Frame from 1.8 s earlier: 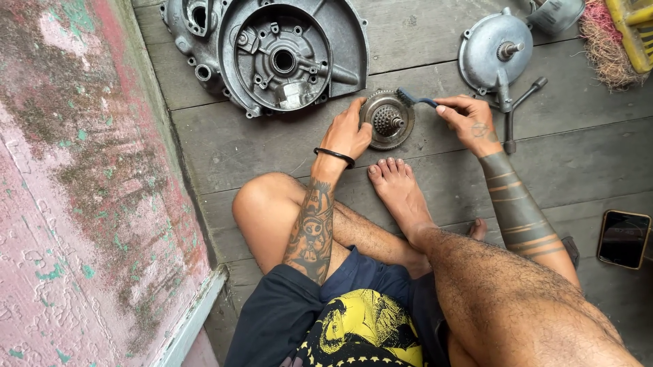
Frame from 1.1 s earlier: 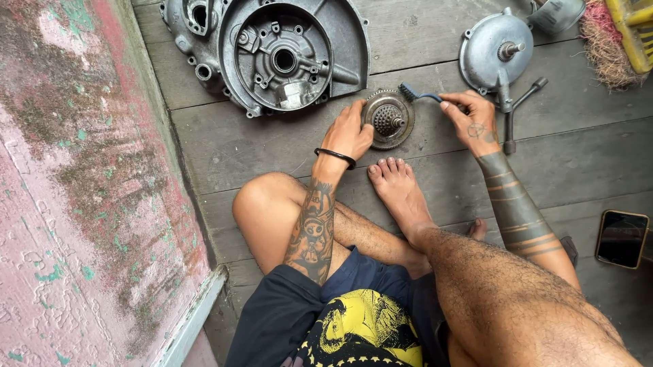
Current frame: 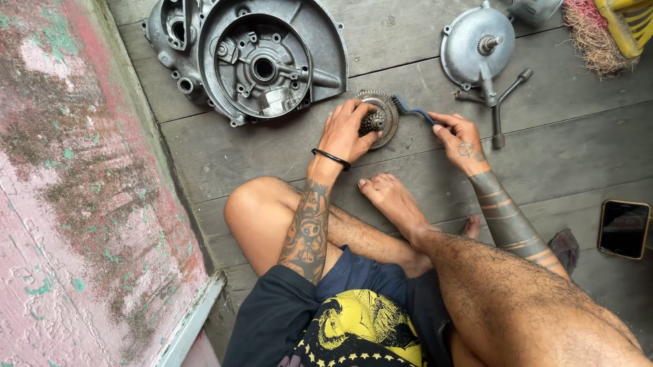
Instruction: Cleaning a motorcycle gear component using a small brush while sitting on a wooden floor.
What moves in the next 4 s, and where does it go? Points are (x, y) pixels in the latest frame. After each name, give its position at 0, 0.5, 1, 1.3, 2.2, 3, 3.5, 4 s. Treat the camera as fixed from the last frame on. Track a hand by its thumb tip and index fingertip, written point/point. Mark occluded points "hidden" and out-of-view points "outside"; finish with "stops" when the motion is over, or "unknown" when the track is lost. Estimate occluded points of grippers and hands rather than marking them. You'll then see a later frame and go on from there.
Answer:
small blue brush: (416, 112) (417, 105) (415, 104) (415, 109) (418, 128) (415, 110) (417, 103) (423, 117)
left hand: (377, 136)/(375, 111) (371, 138)/(356, 106) (372, 143)/(359, 105) (372, 144)/(357, 102) (374, 170)/(363, 147) (357, 133)/(350, 103) (355, 133)/(346, 106) (354, 133)/(347, 112)
right hand: (437, 127)/(431, 113) (437, 122)/(431, 109) (437, 120)/(429, 106) (437, 123)/(429, 111) (411, 166)/(407, 154) (430, 131)/(425, 116) (434, 121)/(429, 106) (439, 135)/(434, 121)

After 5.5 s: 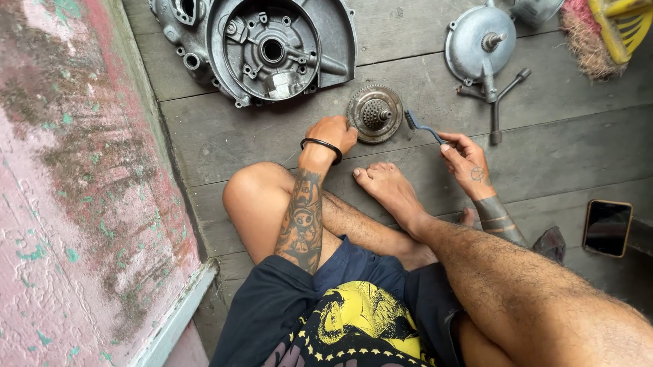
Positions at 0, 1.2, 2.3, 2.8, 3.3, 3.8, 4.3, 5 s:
round metal gear with shaft: (374, 113) (418, 140) (351, 75) (345, 63) (346, 55) stops
small blue brush: (426, 128) outside (418, 78) (391, 77) (396, 67) stops
left hand: (350, 135)/(343, 135) (415, 147)/(409, 117) (324, 96)/(294, 55) (323, 92)/(307, 50) stops
right hand: (444, 148)/(440, 136) outside (425, 81)/(429, 92) (383, 82)/(405, 79) (389, 71)/(413, 70) (389, 67)/(413, 67) stops

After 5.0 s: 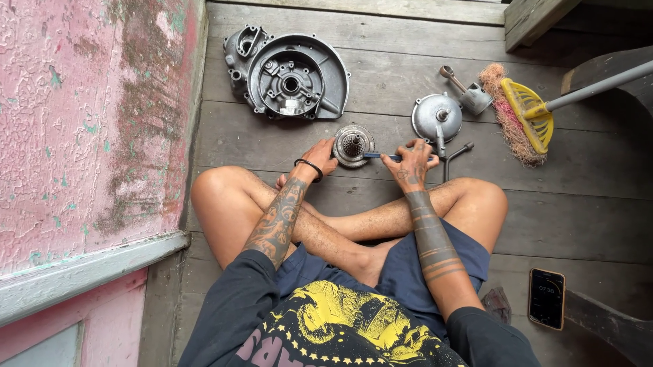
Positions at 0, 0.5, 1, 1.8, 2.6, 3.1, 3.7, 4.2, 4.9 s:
left hand: (335, 161)/(332, 140) (334, 162)/(331, 141) (333, 162)/(330, 152) (331, 163)/(329, 147) (332, 164)/(328, 153) stops

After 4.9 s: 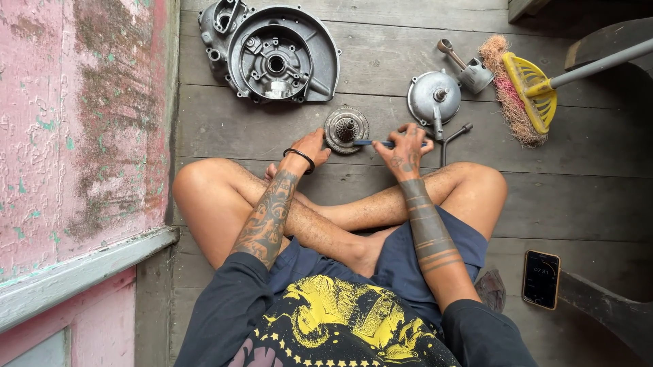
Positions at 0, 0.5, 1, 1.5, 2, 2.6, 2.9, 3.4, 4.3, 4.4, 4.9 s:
left hand: (327, 152)/(321, 140) (327, 152)/(320, 143) (328, 154)/(319, 142) (327, 152)/(320, 132) (327, 153)/(319, 137) (327, 152)/(319, 138) (326, 152)/(318, 138) (326, 168)/(315, 164) (326, 154)/(315, 144) (329, 154)/(319, 138) (330, 153)/(321, 132)

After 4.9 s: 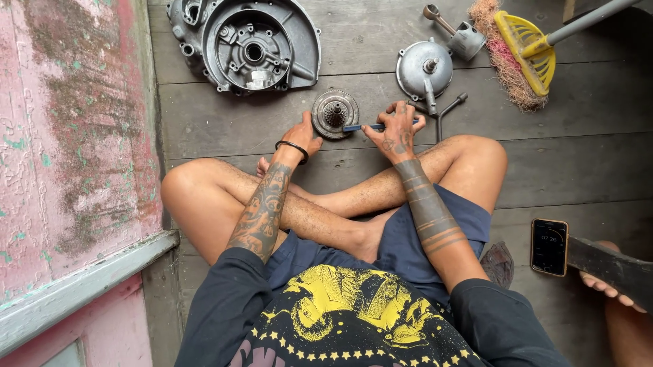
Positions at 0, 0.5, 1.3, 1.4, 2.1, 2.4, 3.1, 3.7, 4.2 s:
left hand: (320, 139)/(309, 118) (313, 132)/(300, 118) (313, 134)/(304, 111) (316, 137)/(306, 114) (315, 134)/(304, 118) (317, 136)/(306, 121) (320, 128)/(316, 106) (338, 118)/(340, 99) (339, 123)/(336, 105)

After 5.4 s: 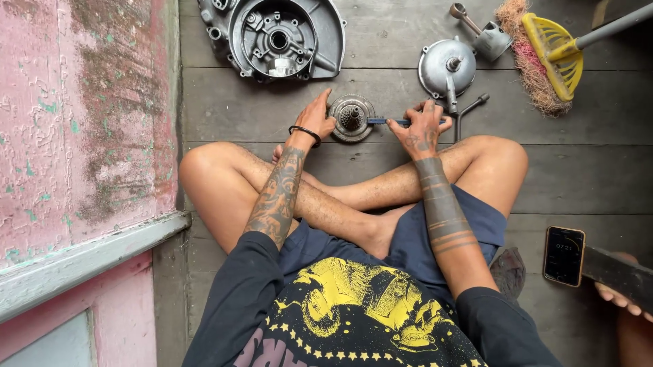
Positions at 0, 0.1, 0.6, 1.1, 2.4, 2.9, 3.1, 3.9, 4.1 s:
left hand: (330, 120)/(329, 89) (329, 119)/(327, 90) (331, 120)/(330, 99) (330, 122)/(327, 102) (330, 125)/(326, 106) (330, 126)/(327, 115) (330, 124)/(329, 106) (327, 123)/(325, 107) (329, 128)/(330, 117)

